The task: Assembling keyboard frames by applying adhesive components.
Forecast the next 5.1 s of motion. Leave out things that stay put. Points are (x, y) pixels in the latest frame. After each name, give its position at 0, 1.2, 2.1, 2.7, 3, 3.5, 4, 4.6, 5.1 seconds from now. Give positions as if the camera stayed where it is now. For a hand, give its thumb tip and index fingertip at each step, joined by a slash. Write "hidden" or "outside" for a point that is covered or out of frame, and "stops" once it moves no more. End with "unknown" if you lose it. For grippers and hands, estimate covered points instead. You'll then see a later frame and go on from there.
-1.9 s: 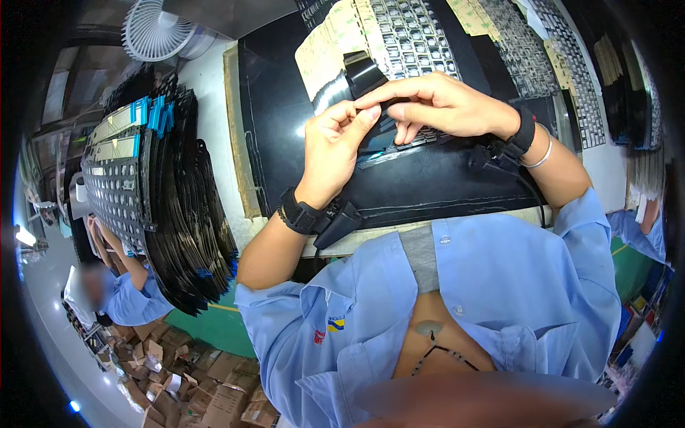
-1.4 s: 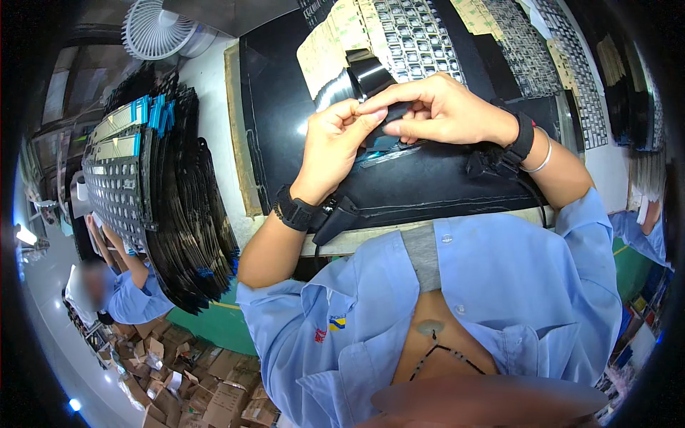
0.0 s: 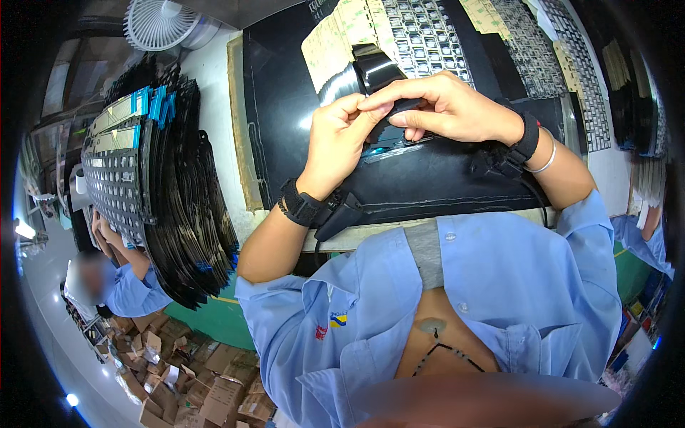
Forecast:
right hand: (398, 124)/(368, 106) (399, 114)/(367, 97) (394, 120)/(363, 98) (401, 113)/(366, 99) (402, 108)/(368, 95) (404, 118)/(369, 103) (401, 109)/(369, 100) stops

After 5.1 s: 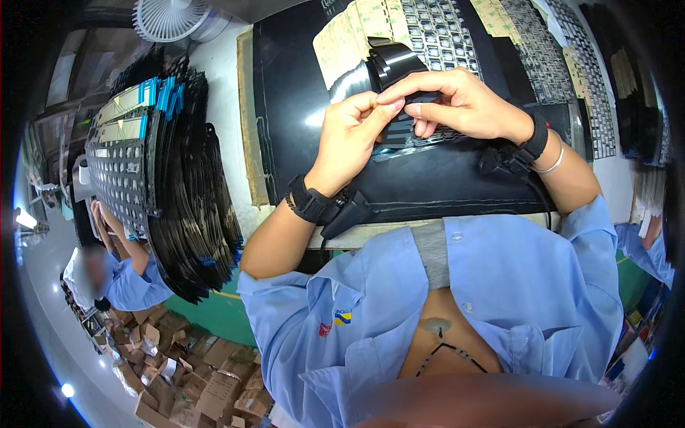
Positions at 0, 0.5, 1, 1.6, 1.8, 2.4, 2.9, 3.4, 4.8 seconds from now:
bunch of keyboard membrane sheets with black ribbon tails: (430, 47) (437, 48) (460, 16) outside (540, 11) (540, 49) stops
bunch of keyboard membrane sheets with black ribbon tails: hidden hidden (439, 127) (439, 127) (439, 127) (405, 43) (414, 46) (415, 46) (423, 52)
left hand: (397, 102)/(400, 110) (372, 81)/(401, 87) (374, 11)/outside (464, 1)/outside (401, 23)/outside (365, 108)/(361, 116) (381, 109)/(385, 111) (395, 110)/(398, 105) (391, 106)/(389, 111)
right hand: (414, 109)/(382, 100) (479, 117)/(439, 68) (478, 14)/(472, 56) outside outside (425, 70)/(412, 61) (399, 90)/(381, 74) (407, 125)/(379, 100) (407, 119)/(382, 106)

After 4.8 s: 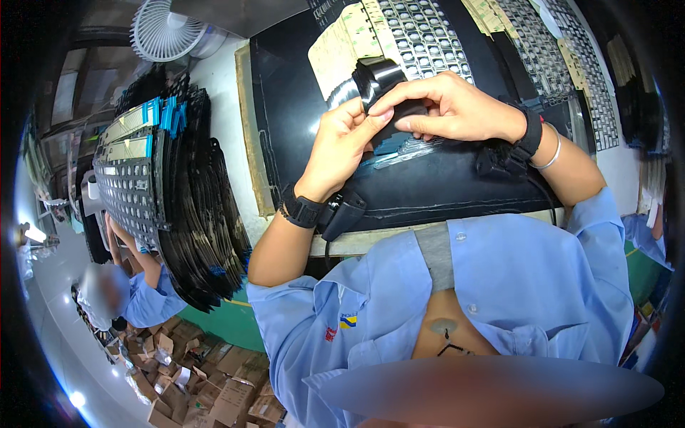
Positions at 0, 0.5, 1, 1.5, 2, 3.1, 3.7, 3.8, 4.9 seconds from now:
right hand: (404, 125)/(379, 113) (404, 120)/(375, 110) (405, 125)/(372, 107) (406, 131)/(373, 109) (410, 104)/(390, 96) outside (459, 85)/(433, 49) (431, 101)/(404, 66) (404, 119)/(370, 107)

